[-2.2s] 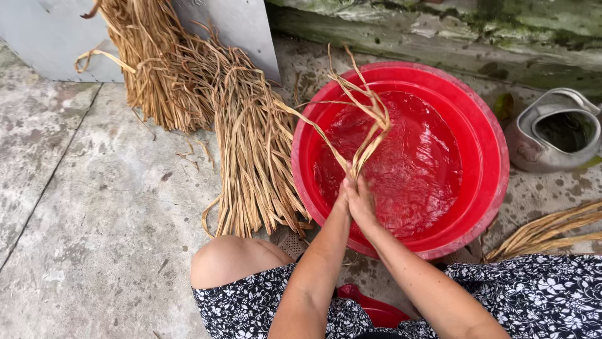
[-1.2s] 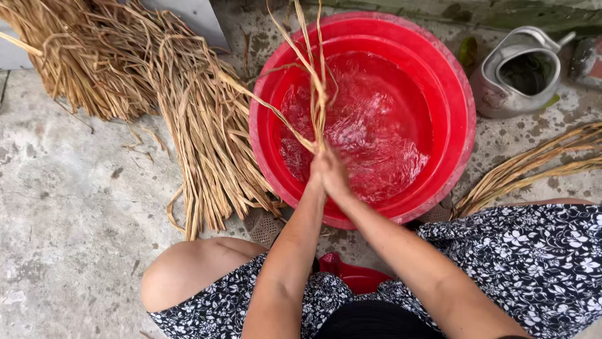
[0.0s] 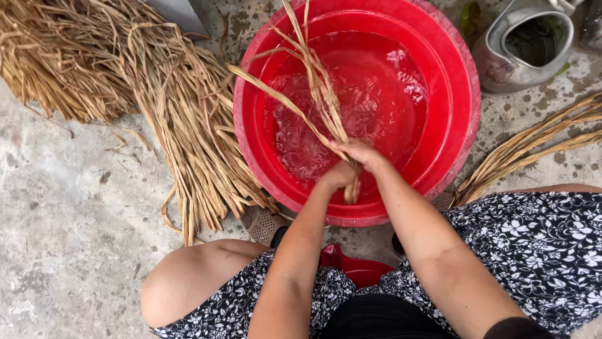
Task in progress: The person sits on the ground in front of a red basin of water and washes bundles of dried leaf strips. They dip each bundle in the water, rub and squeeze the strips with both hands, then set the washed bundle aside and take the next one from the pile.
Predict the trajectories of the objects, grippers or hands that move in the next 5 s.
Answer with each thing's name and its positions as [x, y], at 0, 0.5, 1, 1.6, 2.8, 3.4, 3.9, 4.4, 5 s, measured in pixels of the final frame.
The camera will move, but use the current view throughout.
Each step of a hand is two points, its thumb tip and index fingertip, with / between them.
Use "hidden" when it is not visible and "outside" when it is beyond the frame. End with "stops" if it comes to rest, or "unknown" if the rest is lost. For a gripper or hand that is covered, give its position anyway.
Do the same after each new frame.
bundle of dried leaf strips: [331, 118] [323, 116] [293, 109] [327, 109] [357, 141] [399, 122] [300, 73] [304, 92] [293, 71]
left hand: [362, 170]/[367, 174] [362, 183]/[358, 180] [289, 123]/[307, 116] [328, 125]/[342, 125] [361, 132]/[369, 133] [403, 141]/[410, 144] [285, 95]/[273, 92] [324, 152]/[314, 156] [325, 127]/[329, 136]
right hand: [328, 143]/[331, 145] [331, 131]/[338, 144] [304, 134]/[299, 121] [327, 124]/[333, 112] [358, 114]/[353, 119] [409, 49]/[395, 52] [372, 102]/[367, 97] [341, 143]/[345, 150] [323, 116]/[307, 120]

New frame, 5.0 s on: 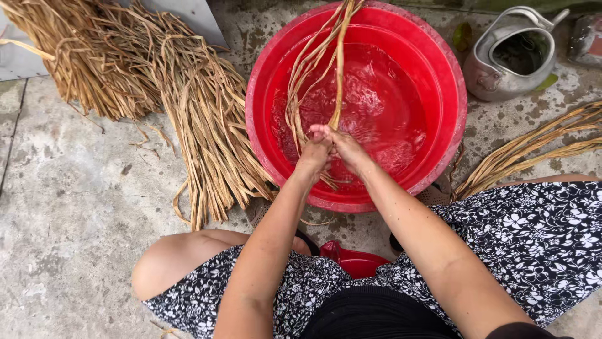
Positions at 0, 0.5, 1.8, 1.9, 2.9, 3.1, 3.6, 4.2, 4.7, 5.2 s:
bundle of dried leaf strips: [303, 85] [322, 92] [302, 106] [304, 100] [284, 80] [288, 89] [306, 83] [298, 92] [285, 92] [306, 99]
left hand: [331, 138]/[335, 146] [330, 179]/[334, 186] [314, 140]/[314, 133] [316, 140]/[314, 131] [211, 112]/[226, 118] [248, 113]/[253, 120] [309, 133]/[309, 126] [267, 124]/[276, 137] [250, 112]/[257, 109] [315, 143]/[318, 138]
right hand: [329, 126]/[314, 130] [360, 113]/[352, 120] [343, 132]/[343, 137] [343, 120]/[341, 127] [364, 108]/[361, 101] [342, 145]/[343, 136] [329, 120]/[330, 120] [395, 95]/[387, 105] [324, 178]/[329, 177] [335, 142]/[340, 146]

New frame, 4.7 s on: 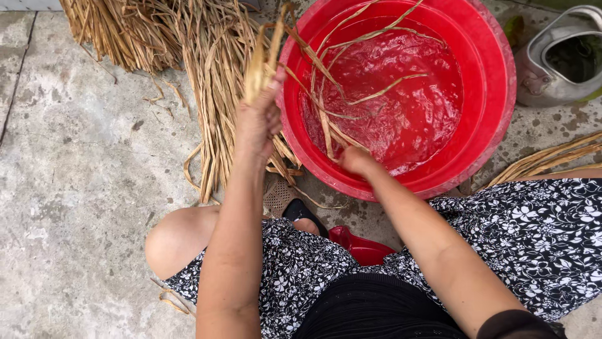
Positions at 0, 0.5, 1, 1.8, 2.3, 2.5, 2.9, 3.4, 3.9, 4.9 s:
bundle of dried leaf strips: [310, 66] [330, 76] [353, 76] [334, 46] [339, 73] [340, 70] [356, 84] [330, 48] [343, 58] [345, 83]
left hand: [277, 82]/[284, 80] [333, 124]/[336, 119] [344, 145]/[345, 149] [277, 83]/[281, 89] [319, 131]/[319, 126] [325, 130]/[317, 126] [341, 156]/[332, 166] [266, 111]/[274, 91] [327, 129]/[326, 118] [298, 123]/[298, 140]
right hand: [334, 161]/[339, 161] [352, 126]/[356, 131] [362, 110]/[355, 117] [345, 120]/[351, 120] [348, 132]/[346, 135] [337, 121]/[334, 125] [359, 106]/[356, 114] [385, 127]/[391, 110] [363, 101]/[355, 97] [428, 90]/[402, 105]

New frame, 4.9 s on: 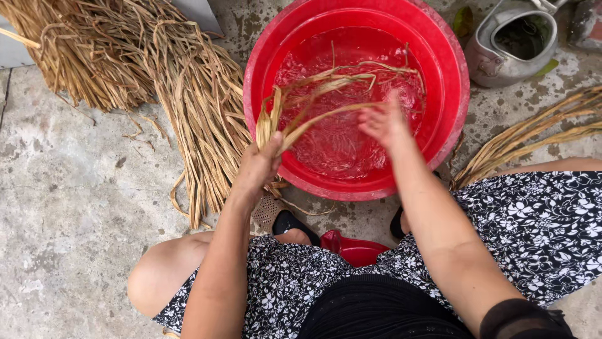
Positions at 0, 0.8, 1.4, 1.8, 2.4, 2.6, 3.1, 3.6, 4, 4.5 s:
bundle of dried leaf strips: [315, 92] [347, 136] [340, 102] [343, 81] [380, 103] [330, 58] [337, 94] [327, 103] [330, 133] [434, 35]
left hand: [277, 137]/[280, 153] [270, 180]/[277, 182] [351, 174]/[346, 187] [318, 139]/[322, 138] [350, 167]/[348, 159] [323, 135]/[318, 132] [348, 157]/[343, 147] [346, 157]/[341, 163] [302, 116]/[301, 111] [288, 98]/[296, 101]
right hand: [398, 87]/[378, 104] [415, 83]/[404, 78] [337, 123]/[337, 123] [413, 75]/[385, 91] [398, 85]/[379, 90] [363, 94]/[345, 106] [370, 119]/[368, 123] [333, 185]/[331, 182] [415, 143]/[413, 149] outside

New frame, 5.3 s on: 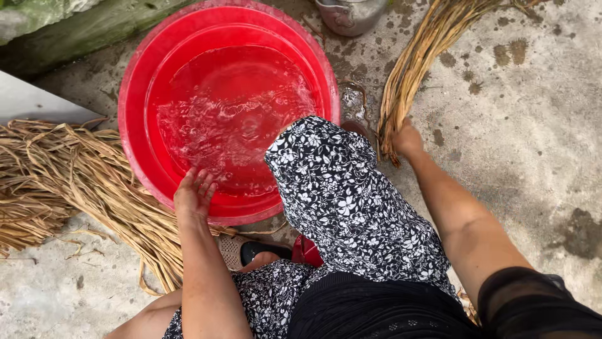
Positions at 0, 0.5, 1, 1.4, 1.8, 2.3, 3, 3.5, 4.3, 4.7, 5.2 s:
bundle of dried leaf strips: hidden hidden hidden hidden hidden [137, 210] [10, 210] [175, 124] [252, 105] [245, 116] [257, 114]
left hand: [188, 172]/[194, 166] [169, 162]/[170, 155] [153, 235]/[153, 234] [182, 225]/[176, 232] [188, 213]/[167, 230] [152, 222]/[148, 223] [48, 198]/[34, 186] [196, 111]/[176, 99] [236, 147]/[224, 146] [298, 152]/[292, 157] [293, 148]/[297, 149]
right hand: [387, 130]/[405, 116] [389, 30]/[391, 20] [308, 78]/[294, 59] [372, 65]/[354, 48] [404, 61]/[389, 44] [362, 66]/[345, 48] [314, 81]/[299, 65] [256, 135]/[222, 99] [285, 122]/[293, 100] [282, 151]/[283, 150] [288, 142]/[288, 144]

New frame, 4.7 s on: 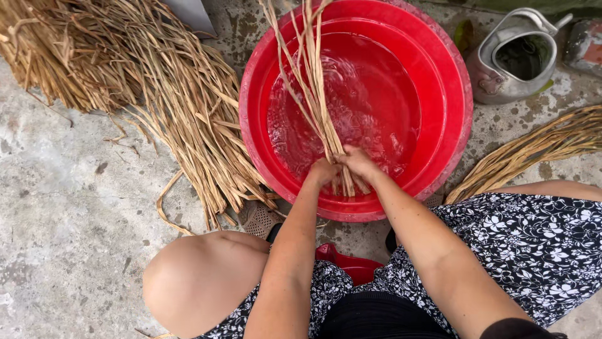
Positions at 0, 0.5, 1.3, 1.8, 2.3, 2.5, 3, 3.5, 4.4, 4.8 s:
bundle of dried leaf strips: [318, 104] [328, 108] [335, 104] [338, 105] [329, 109] [324, 113] [331, 108] [330, 105] [316, 104] [318, 109]
left hand: [344, 163]/[333, 163] [341, 156]/[342, 158] [341, 135]/[356, 142] [344, 132]/[354, 144] [335, 135]/[337, 148] [330, 143]/[326, 151] [345, 138]/[353, 149] [340, 142]/[345, 151] [327, 130]/[342, 134] [313, 125]/[333, 133]
right hand: [333, 153]/[331, 153] [341, 148]/[337, 150] [353, 134]/[345, 144] [362, 124]/[353, 129] [361, 126]/[354, 137] [372, 130]/[359, 149] [350, 135]/[342, 145] [345, 135]/[347, 141] [327, 134]/[328, 127] [326, 136]/[325, 129]

